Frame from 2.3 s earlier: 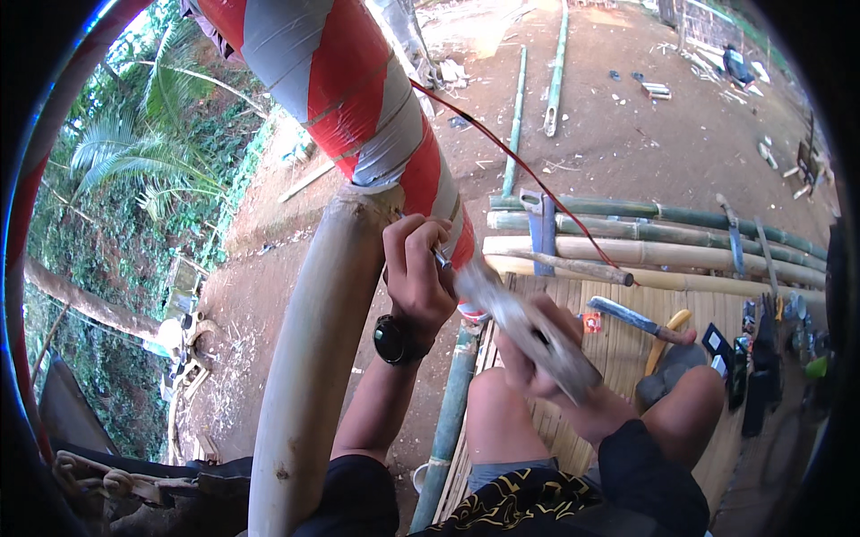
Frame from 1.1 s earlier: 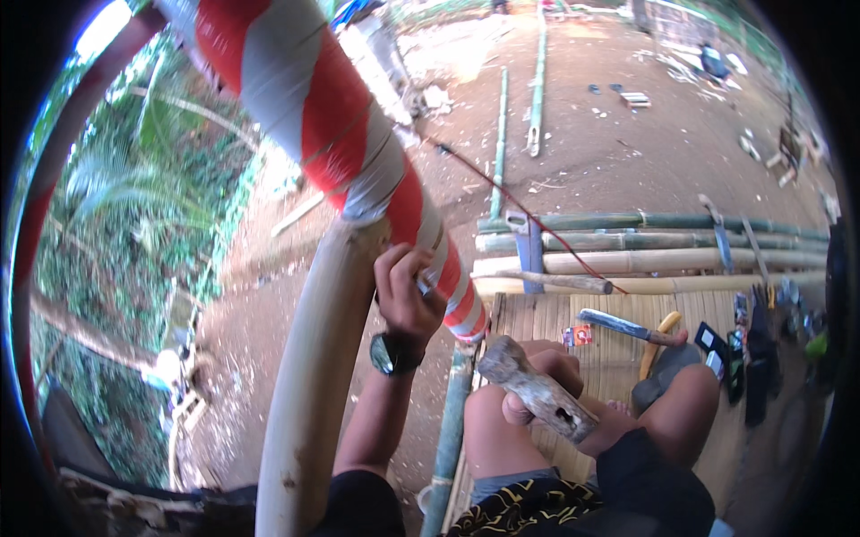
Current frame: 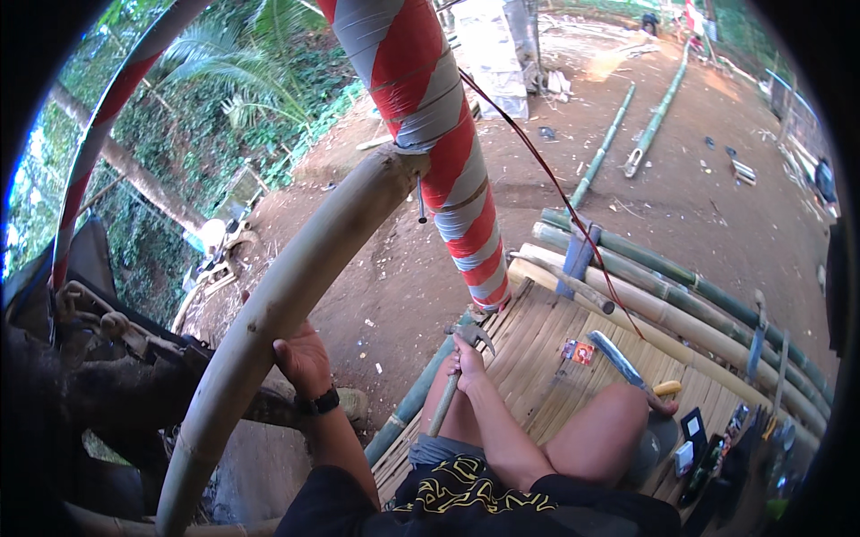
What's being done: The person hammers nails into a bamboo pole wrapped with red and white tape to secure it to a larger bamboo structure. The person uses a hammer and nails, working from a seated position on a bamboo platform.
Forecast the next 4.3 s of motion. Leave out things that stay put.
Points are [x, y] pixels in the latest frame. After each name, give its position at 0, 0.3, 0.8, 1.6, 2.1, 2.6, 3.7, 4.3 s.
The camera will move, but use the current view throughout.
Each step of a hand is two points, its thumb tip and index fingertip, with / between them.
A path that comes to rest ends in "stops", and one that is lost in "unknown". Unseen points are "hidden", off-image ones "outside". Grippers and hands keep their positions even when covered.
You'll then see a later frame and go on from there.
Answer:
claw hammer: [461, 360] [463, 366] [456, 364] [490, 354] [488, 360] [471, 364] [488, 291] [481, 294]
left hand: [270, 345]/[260, 302] [258, 338]/[256, 304] [261, 351]/[266, 329] [283, 342]/[259, 308] [283, 346]/[272, 307] [297, 365]/[296, 312] [430, 189]/[444, 192] [429, 192]/[439, 198]
right hand: [456, 335]/[460, 351] [458, 337]/[462, 354] [448, 343]/[454, 355] [482, 325]/[485, 338] [482, 330]/[483, 342] [467, 346]/[467, 358] [455, 287]/[468, 280] [449, 285]/[461, 278]

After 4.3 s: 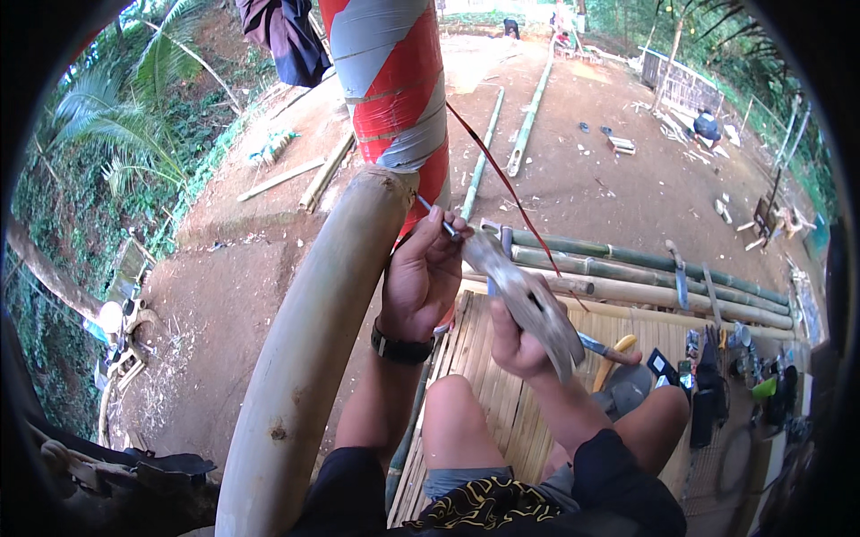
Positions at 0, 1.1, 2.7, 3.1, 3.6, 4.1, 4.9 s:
claw hammer: [524, 302] [528, 316] [543, 324] [570, 348] [549, 345] [540, 334] [546, 340]
right hand: [487, 303]/[496, 293] [492, 308]/[505, 294] [486, 307]/[502, 296] [505, 327]/[510, 319] [486, 321]/[497, 308] [488, 315]/[491, 313] [510, 339]/[519, 325]

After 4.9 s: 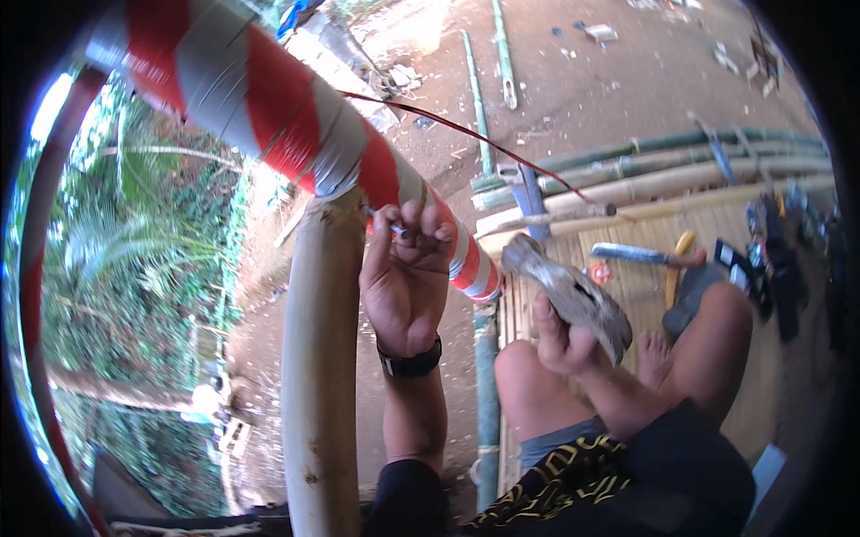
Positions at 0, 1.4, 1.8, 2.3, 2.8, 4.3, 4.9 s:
claw hammer: [567, 298] [582, 291] [594, 282] [586, 287] [582, 284] [556, 322] [549, 328]
long steel nail: [386, 222] [368, 213] [370, 225] [367, 220] [376, 212] stops
left hand: [367, 221]/[386, 219] [368, 246]/[368, 227] [370, 236]/[343, 216] [357, 239]/[353, 226] [343, 359]/[262, 298] outside outside
right hand: [524, 311]/[531, 291] [567, 307]/[556, 297] [580, 296]/[566, 290] [576, 300]/[560, 299] [570, 300]/[555, 299] [529, 311]/[537, 326] [523, 321]/[547, 334]

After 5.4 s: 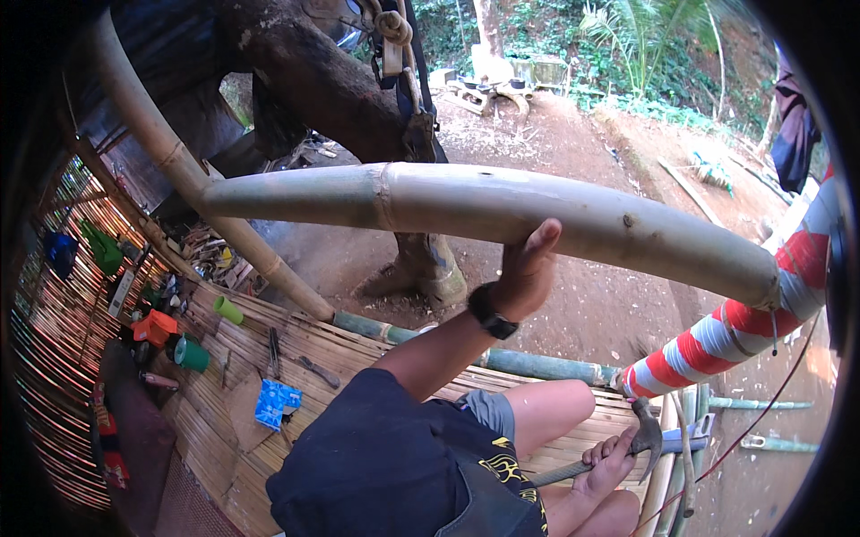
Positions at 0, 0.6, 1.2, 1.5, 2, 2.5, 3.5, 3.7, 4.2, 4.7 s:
long steel nail: [774, 332] [771, 333] [768, 335] [771, 339] [770, 342] [771, 332] [744, 325] [738, 324] [723, 300] [718, 295]
left hand: [541, 225]/[548, 194] [536, 252]/[563, 239] [745, 318]/[749, 350] [761, 326]/[758, 343] [761, 321]/[762, 332] [745, 317]/[744, 330] [710, 324]/[716, 331] [706, 322]/[712, 328] [694, 302]/[701, 301] [693, 294]/[699, 297]
right hand: [635, 429]/[618, 436] [625, 428]/[611, 441] [629, 430]/[615, 438] [629, 428]/[616, 438] [630, 423]/[617, 434] [633, 420]/[619, 430] [626, 423]/[632, 423] [624, 417]/[632, 418] [630, 419]/[639, 420] [627, 416]/[630, 414]

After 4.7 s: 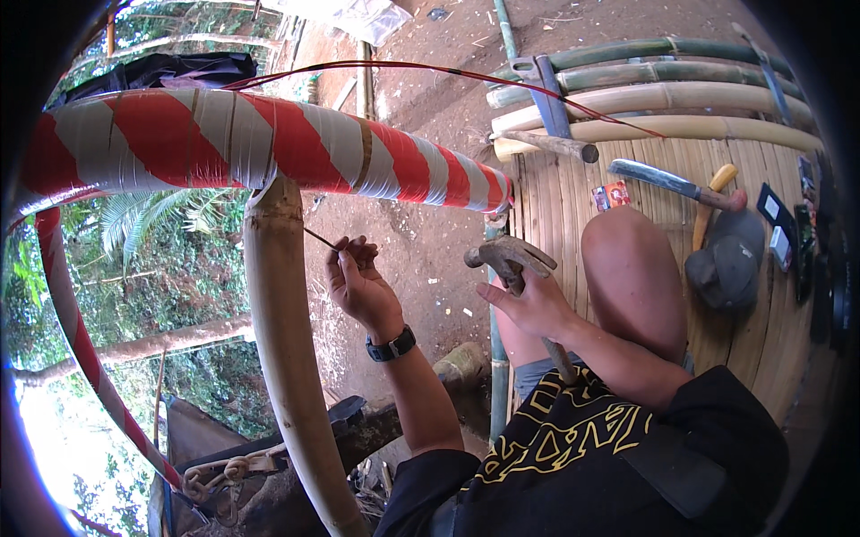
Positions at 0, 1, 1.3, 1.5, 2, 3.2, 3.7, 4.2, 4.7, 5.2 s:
claw hammer: [515, 273] [512, 265] [519, 251] [515, 254] [518, 240] [519, 258] [507, 269] stops
long steel nail: [321, 239] [303, 247] [329, 267] hidden hidden [326, 291] [331, 259] [311, 235] [319, 219] [302, 217]
left hand: [341, 251]/[343, 237] [315, 260]/[318, 250] [323, 275]/[322, 259] [286, 314]/[275, 296] [313, 311]/[226, 292] [358, 282]/[337, 269] [336, 259]/[331, 240] [328, 235]/[329, 236] [337, 212]/[329, 217] [341, 224]/[323, 220]
right hand: [482, 289]/[495, 256] [479, 282]/[482, 259] [486, 266]/[488, 250] [482, 270]/[482, 249] [491, 255]/[488, 245] [491, 261]/[508, 268] [481, 275]/[499, 279] stops

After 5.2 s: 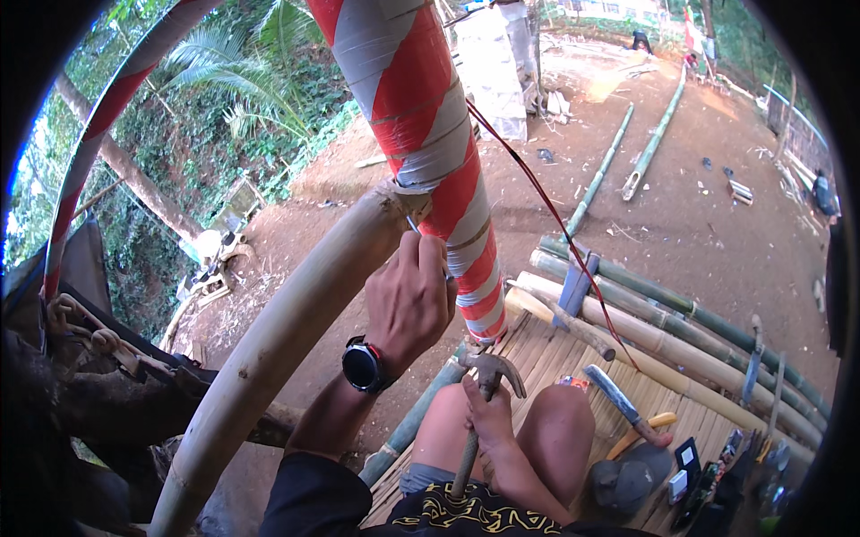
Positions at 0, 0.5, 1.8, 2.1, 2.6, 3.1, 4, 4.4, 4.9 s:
claw hammer: [486, 389] [483, 389] [482, 389] [483, 390] [480, 388] [475, 393] [515, 312] [536, 314] [584, 362]
left hand: [440, 271]/[438, 258] [439, 280]/[439, 260] [432, 285]/[431, 265] [437, 270]/[442, 253] [431, 263]/[441, 246] [434, 249]/[444, 232] [434, 247]/[442, 237] [440, 249]/[443, 243] [445, 252]/[447, 243]
right hand: [466, 378]/[474, 390] [463, 379]/[472, 390] [463, 379]/[471, 391] [463, 378]/[471, 391] [461, 379]/[468, 391] [457, 380]/[470, 364] [483, 333]/[499, 308] [506, 337]/[514, 325] [535, 364]/[525, 347]

